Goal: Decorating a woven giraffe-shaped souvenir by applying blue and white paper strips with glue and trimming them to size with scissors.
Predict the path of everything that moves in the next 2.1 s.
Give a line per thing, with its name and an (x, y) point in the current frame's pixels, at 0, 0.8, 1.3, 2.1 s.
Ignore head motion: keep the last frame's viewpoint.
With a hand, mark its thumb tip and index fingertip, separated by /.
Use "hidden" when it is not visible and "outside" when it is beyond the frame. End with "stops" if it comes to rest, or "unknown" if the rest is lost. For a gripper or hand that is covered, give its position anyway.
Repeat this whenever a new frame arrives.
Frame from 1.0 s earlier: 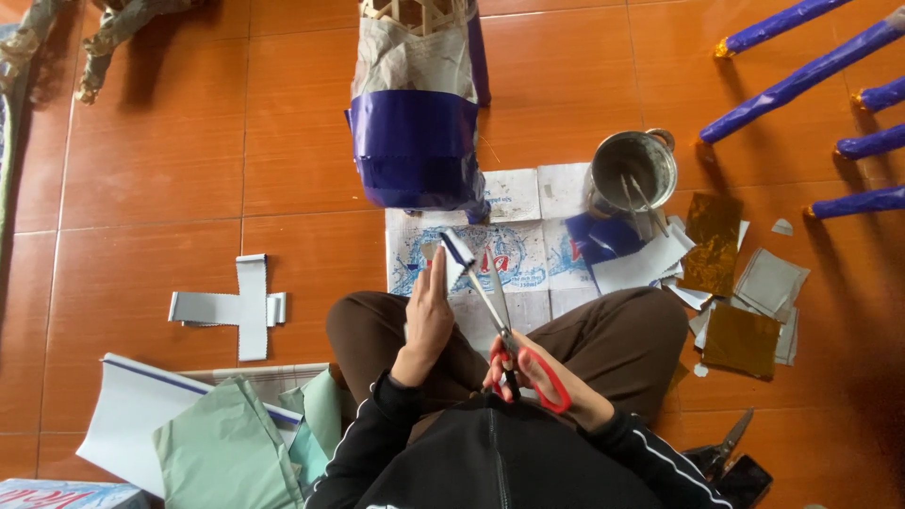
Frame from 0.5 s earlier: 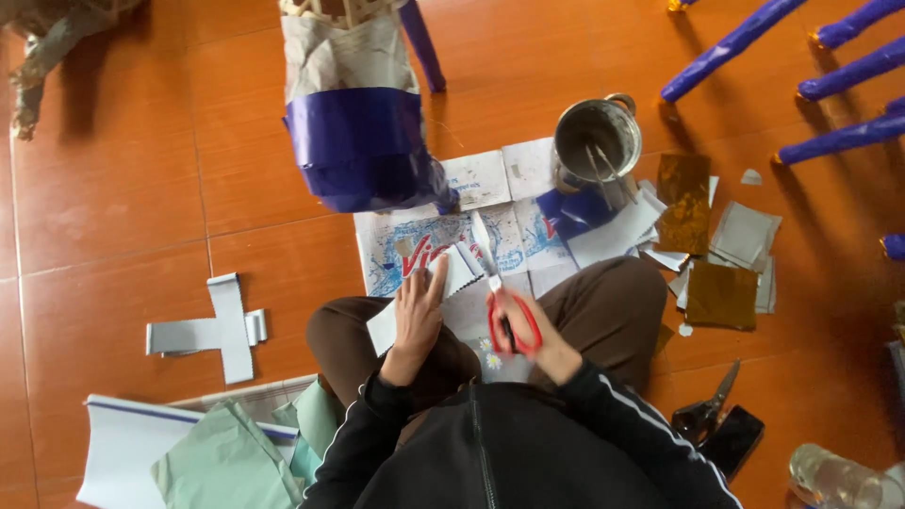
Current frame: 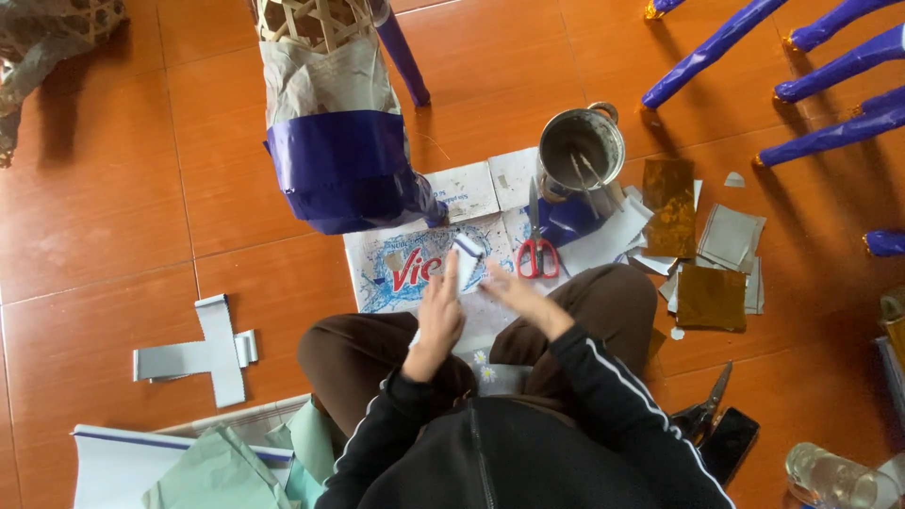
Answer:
white and blue paper strip: (458, 274) (489, 299) (493, 290) (464, 276)
white and blue paper strip: (467, 263) (509, 288) stops
glue brush: (584, 182) (590, 174) (573, 173) (545, 183)
left hand: (451, 294)/(455, 250) (465, 318)/(465, 314) (465, 302)/(469, 296) (462, 301)/(460, 301)
right hand: (479, 283)/(497, 270) (551, 200)/(551, 192) (581, 214)/(579, 195) (590, 221)/(582, 209)

